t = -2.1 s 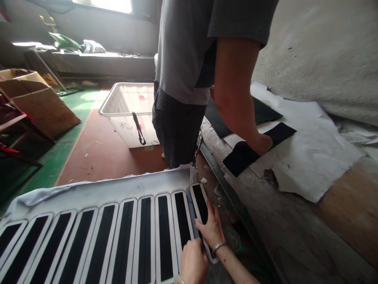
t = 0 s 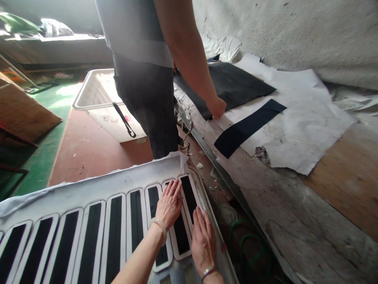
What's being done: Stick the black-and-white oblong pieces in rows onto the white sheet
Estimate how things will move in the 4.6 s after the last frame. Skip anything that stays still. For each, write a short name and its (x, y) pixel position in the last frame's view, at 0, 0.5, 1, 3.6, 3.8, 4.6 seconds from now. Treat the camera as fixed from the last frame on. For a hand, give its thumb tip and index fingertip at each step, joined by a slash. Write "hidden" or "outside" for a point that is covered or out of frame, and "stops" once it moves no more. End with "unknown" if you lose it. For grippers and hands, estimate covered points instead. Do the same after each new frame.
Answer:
left hand: (179, 197)/(183, 183) (183, 201)/(186, 186) (186, 208)/(187, 191) unknown
right hand: (196, 225)/(194, 210) (187, 247)/(196, 224) (191, 275)/(197, 246) unknown

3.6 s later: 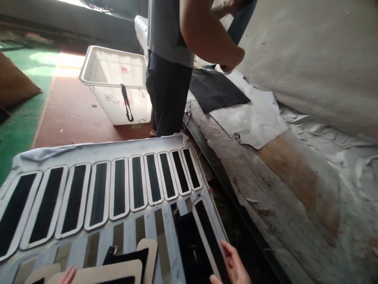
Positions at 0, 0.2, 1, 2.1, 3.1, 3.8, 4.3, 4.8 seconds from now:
black-and-white oblong piece: hidden (234, 221) (224, 213) (221, 207) (214, 214) (213, 212) (215, 220) (216, 220)

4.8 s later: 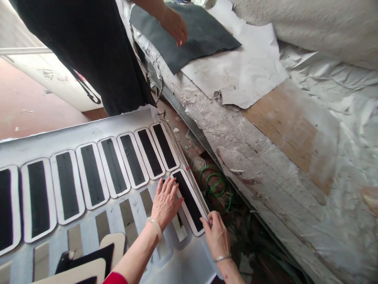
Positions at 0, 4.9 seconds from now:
black-and-white oblong piece: (190, 201) (138, 204)
right hand: (203, 217)/(206, 222) (181, 220)/(183, 224)

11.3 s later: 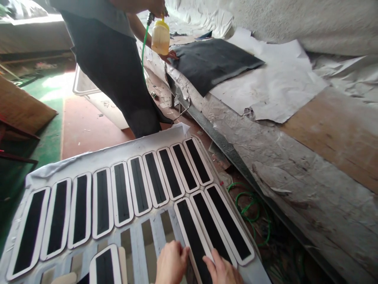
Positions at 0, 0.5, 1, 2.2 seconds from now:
black-and-white oblong piece: (193, 239) (197, 242) (197, 242) (187, 247)
left hand: (184, 244)/(181, 258) (195, 234)/(200, 214) (192, 234)/(200, 213) (129, 263)/(133, 240)
right hand: (208, 257)/(209, 254) (206, 256)/(207, 256) (206, 256)/(209, 255) outside

